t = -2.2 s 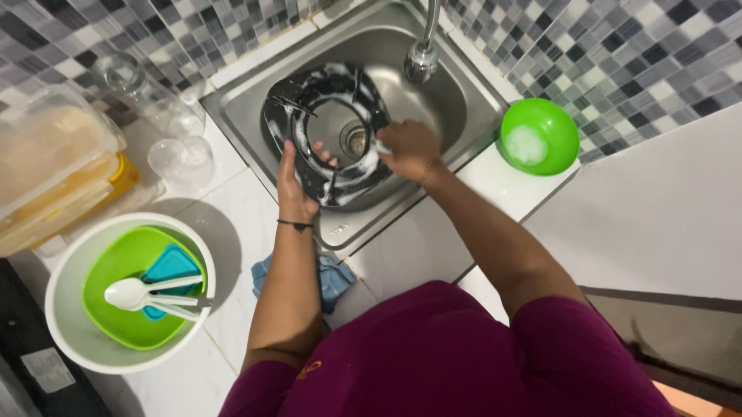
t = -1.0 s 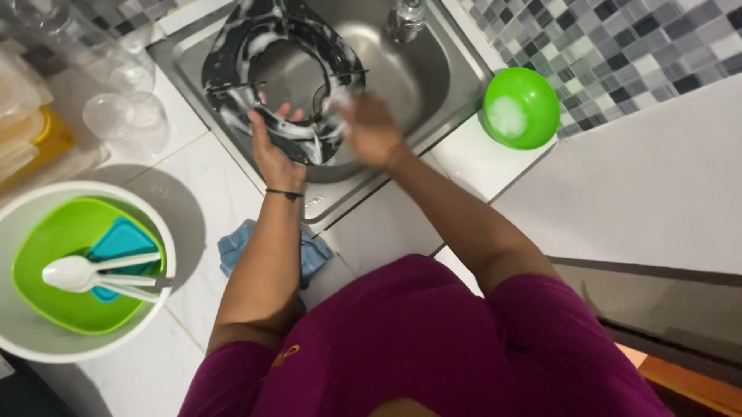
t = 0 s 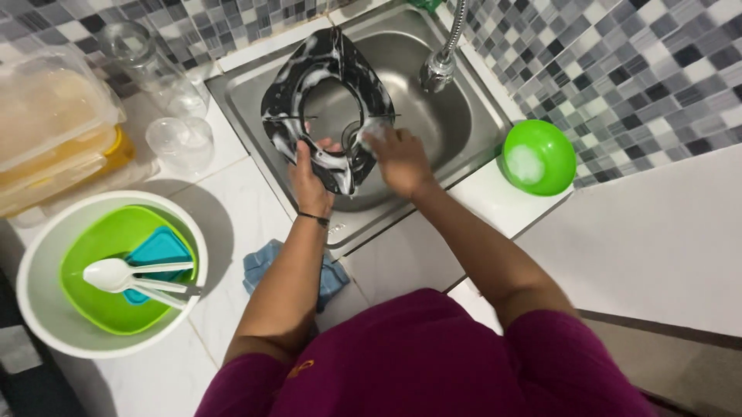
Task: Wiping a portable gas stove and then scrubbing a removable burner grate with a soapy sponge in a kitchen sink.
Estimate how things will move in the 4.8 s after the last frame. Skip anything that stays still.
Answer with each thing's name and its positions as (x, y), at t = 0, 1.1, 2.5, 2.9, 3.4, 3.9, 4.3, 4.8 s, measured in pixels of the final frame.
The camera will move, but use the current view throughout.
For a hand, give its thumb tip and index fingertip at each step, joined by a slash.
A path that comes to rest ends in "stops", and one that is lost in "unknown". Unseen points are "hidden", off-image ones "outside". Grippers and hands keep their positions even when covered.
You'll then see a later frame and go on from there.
soapy yellow-green sponge: (373, 133) (358, 166) (369, 149) (390, 124) (363, 145) (397, 106) (407, 112) (407, 112)
left hand: (296, 143)/(307, 126) (286, 144)/(300, 127) (319, 142)/(317, 122) (279, 139)/(306, 136) (281, 138)/(304, 137) (283, 137)/(306, 137) (285, 132)/(308, 135) (292, 125)/(315, 133)
right hand: (384, 158)/(365, 135) (369, 172)/(351, 157) (366, 155)/(372, 141) (384, 152)/(374, 131) (375, 166)/(364, 151) (390, 137)/(388, 108) (407, 123)/(405, 104) (408, 133)/(396, 115)

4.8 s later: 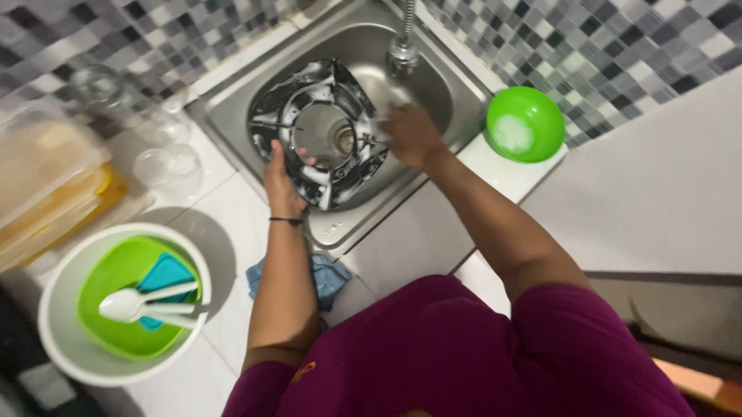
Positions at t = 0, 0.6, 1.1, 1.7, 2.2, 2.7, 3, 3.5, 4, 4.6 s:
black burner grate: (319, 133) (316, 130) (299, 148) (301, 152) (310, 153) (331, 162) (330, 166) (314, 157) (317, 152) (311, 167)
soapy yellow-green sponge: (385, 119) (362, 176) (382, 153) (370, 160) (351, 130) (368, 125) (369, 124) (381, 124) (287, 154) (301, 118)
left hand: (273, 144)/(297, 149) (273, 149)/(294, 144) (263, 162)/(280, 152) (262, 167)/(279, 160) (252, 163)/(248, 169) (274, 157)/(281, 160) (274, 157)/(278, 162) (263, 161)/(262, 172) (270, 167)/(268, 165) (268, 172)/(273, 177)
right hand: (389, 140)/(375, 123) (372, 189)/(358, 168) (381, 172)/(364, 150) (374, 183)/(362, 151) (351, 145)/(346, 131) (358, 140)/(365, 114) (360, 133)/(363, 109) (375, 131)/(378, 114) (299, 173)/(283, 149) (306, 139)/(292, 119)

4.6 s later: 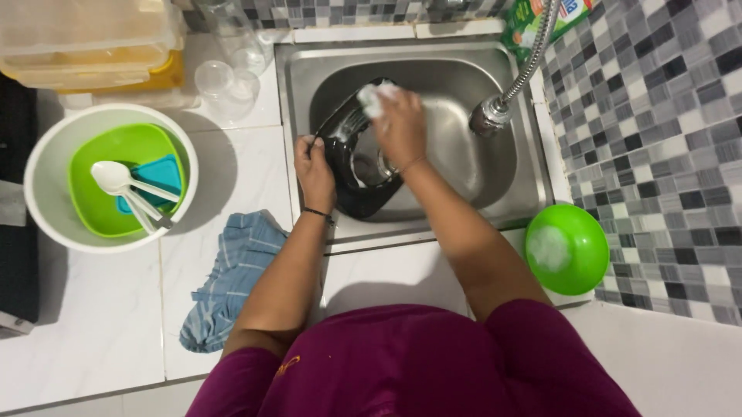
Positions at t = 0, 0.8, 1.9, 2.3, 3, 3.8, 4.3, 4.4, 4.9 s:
black burner grate: (363, 151) (360, 128) (378, 142) (377, 145) (365, 136) (358, 124) (364, 118) (372, 120) (368, 131)
soapy yellow-green sponge: (376, 100) (421, 134) (336, 131) (333, 133) (406, 116) (357, 180) (398, 156) (427, 127) (421, 110)
left hand: (319, 138)/(321, 145) (289, 132)/(302, 127) (316, 136)/(326, 138) (312, 139)/(322, 139) (305, 136)/(316, 136) (290, 134)/(303, 135) (288, 133)/(300, 124) (294, 132)/(306, 124) (305, 134)/(317, 140)
right hand: (371, 122)/(367, 96) (418, 140)/(419, 120) (357, 131)/(351, 111) (352, 142)/(340, 120) (408, 141)/(401, 116) (364, 199)/(347, 183) (394, 181)/(386, 158) (414, 153)/(411, 130) (416, 124)/(422, 97)

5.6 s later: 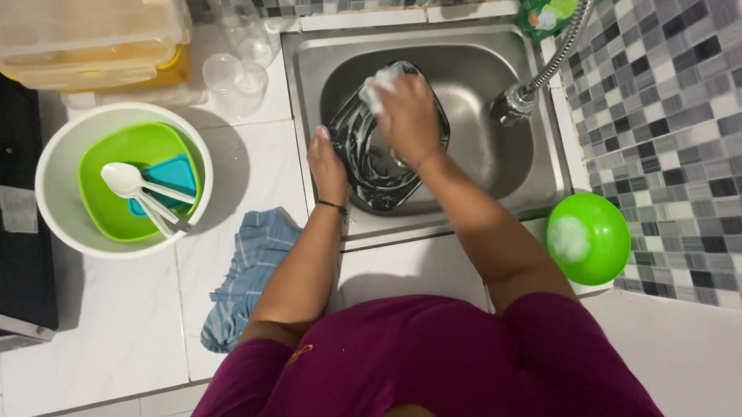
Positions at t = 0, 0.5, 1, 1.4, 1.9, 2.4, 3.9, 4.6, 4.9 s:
black burner grate: (386, 137) (376, 137) (373, 136) (366, 120) (357, 110) (362, 109) (417, 117) (450, 116) (442, 127)
soapy yellow-green sponge: (380, 89) (380, 99) (398, 83) (342, 158) (418, 151) (423, 97) (415, 153) (451, 123) (440, 143)
left hand: (321, 130)/(338, 139) (323, 130)/(337, 139) (318, 128)/(335, 132) (297, 129)/(312, 121) (274, 130)/(291, 115) (280, 128)/(299, 115) (383, 134)/(375, 143) (459, 178)/(448, 158) (401, 195)/(383, 157)
right hand: (374, 118)/(367, 96) (395, 113)/(385, 82) (396, 103)/(392, 74) (350, 182)/(337, 170) (415, 166)/(407, 150) (418, 104)/(421, 76) (440, 114)/(411, 124) (485, 109)/(455, 105) (470, 146)/(446, 122)

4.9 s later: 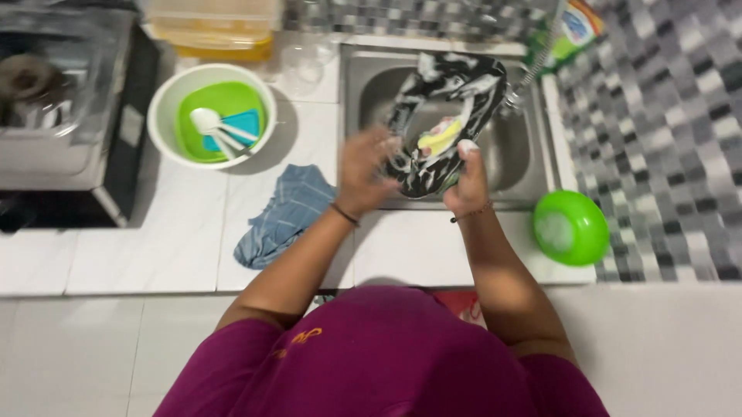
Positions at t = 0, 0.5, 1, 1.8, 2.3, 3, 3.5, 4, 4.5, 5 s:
black burner grate: (445, 123) (398, 131) (374, 116) (373, 128) (375, 135) (369, 134) (377, 136) (367, 126) (350, 108) (363, 111)
soapy yellow-green sponge: (442, 137) (420, 146) (457, 140) (371, 101) (410, 75) (369, 112) (426, 83) (433, 118) (420, 139) (393, 159)
left hand: (401, 174)/(390, 137) (337, 120)/(367, 127) (317, 119)/(341, 122) (330, 136)/(348, 142) (338, 142)/(355, 150) (332, 143)/(351, 150) (338, 145)/(354, 152) (325, 132)/(346, 141) (313, 119)/(335, 128) (320, 120)/(347, 128)
right hand: (467, 141)/(449, 120) (471, 140)/(430, 122) (451, 148)/(466, 135) (367, 120)/(363, 98) (390, 103)/(391, 77) (377, 124)/(378, 103) (424, 93)/(432, 75) (420, 137)/(416, 132) (416, 158)/(411, 140) (385, 173)/(381, 148)

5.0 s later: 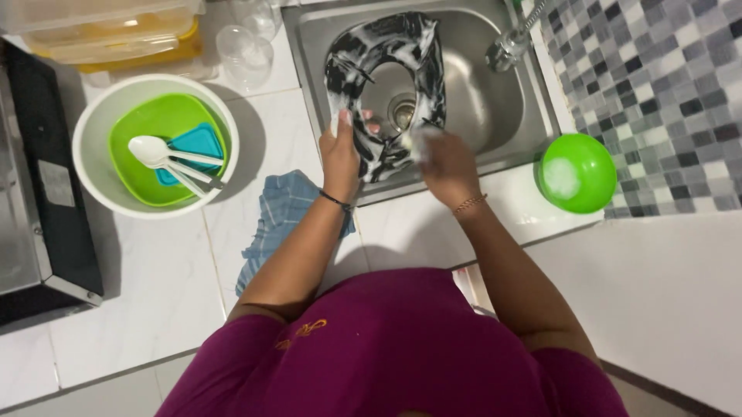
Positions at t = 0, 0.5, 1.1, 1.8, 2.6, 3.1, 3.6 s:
black burner grate: (385, 95) (396, 105) (398, 100) (404, 114) (405, 101) (360, 92) (354, 83)
soapy yellow-green sponge: (421, 144) (383, 125) (390, 127) (436, 74) (393, 112) (393, 143) (433, 110)
left hand: (340, 111)/(367, 116) (353, 122)/(372, 128) (354, 130)/(367, 134) (362, 128)/(376, 130) (368, 117)/(377, 129) (316, 97)/(331, 91) (300, 82)/(322, 82)
right hand: (413, 159)/(406, 133) (384, 148)/(380, 127) (395, 134)/(394, 112) (420, 104)/(423, 81) (383, 131)/(389, 109) (396, 158)/(395, 136) (442, 127)/(444, 100)

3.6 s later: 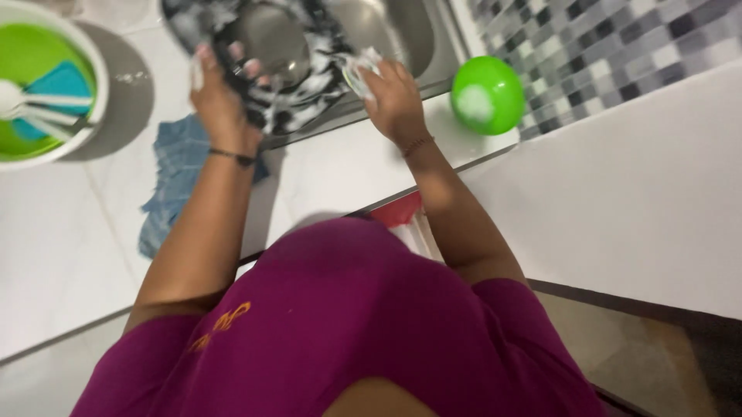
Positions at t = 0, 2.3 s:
black burner grate: (267, 46) (296, 71)
left hand: (200, 49)/(229, 48) (243, 71)/(265, 76)

